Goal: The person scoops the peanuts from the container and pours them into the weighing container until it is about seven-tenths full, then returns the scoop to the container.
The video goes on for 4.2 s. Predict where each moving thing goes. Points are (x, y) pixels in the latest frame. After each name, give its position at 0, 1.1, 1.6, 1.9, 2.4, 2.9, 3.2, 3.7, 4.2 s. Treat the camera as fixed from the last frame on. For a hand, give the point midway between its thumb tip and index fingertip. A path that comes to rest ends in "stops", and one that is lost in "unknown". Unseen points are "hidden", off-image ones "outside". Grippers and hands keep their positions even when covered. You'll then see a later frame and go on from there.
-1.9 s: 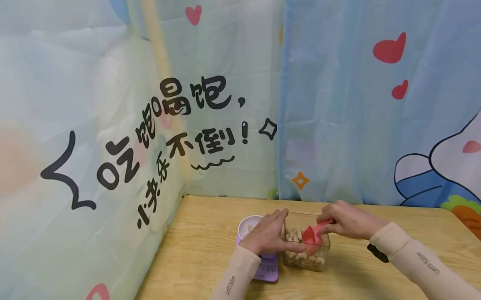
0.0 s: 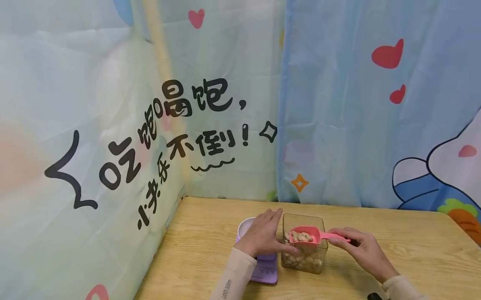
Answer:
pink plastic scoop: (314, 236) (314, 233) (310, 221) (297, 218) (279, 222) (278, 227) (278, 227) (288, 217) (315, 231)
scoopful of peanuts: (302, 238) (302, 233) (297, 221) (285, 218) (269, 224) (269, 231) (265, 235) (257, 237) (257, 237)
left hand: (302, 222) (271, 225) stops
right hand: (339, 227) (340, 226) (336, 215) (325, 212) (306, 214) (300, 218) (299, 219) (313, 209) (335, 223)

